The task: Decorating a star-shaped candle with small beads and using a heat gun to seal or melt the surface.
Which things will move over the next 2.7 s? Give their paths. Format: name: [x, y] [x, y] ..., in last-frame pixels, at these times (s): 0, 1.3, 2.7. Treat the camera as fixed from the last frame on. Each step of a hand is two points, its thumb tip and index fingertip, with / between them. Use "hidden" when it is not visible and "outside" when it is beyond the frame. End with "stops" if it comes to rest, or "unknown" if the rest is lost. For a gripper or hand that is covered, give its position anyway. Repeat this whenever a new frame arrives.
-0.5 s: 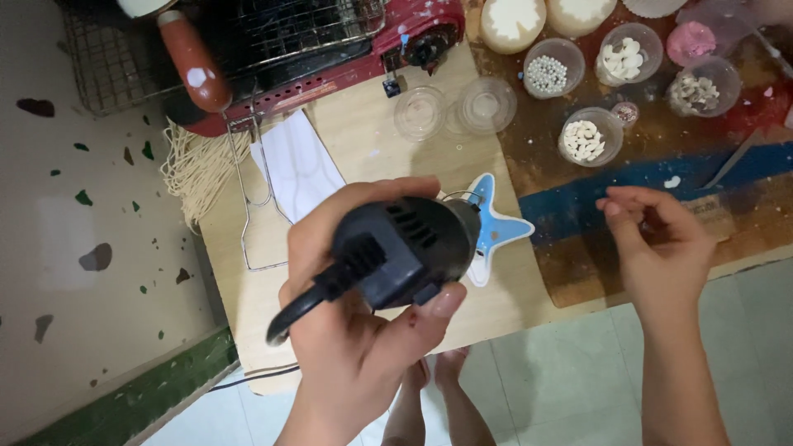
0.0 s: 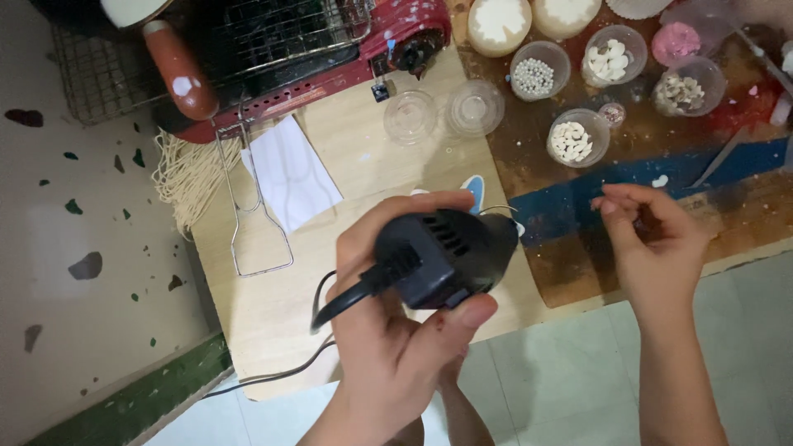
black heat gun: [444, 256] [462, 236] [259, 352]
left hand: [493, 306]/[412, 202] [518, 280]/[441, 179] [275, 373]/[243, 319]
right hand: [608, 202]/[605, 192] [628, 57]/[635, 36] [523, 244]/[521, 222]

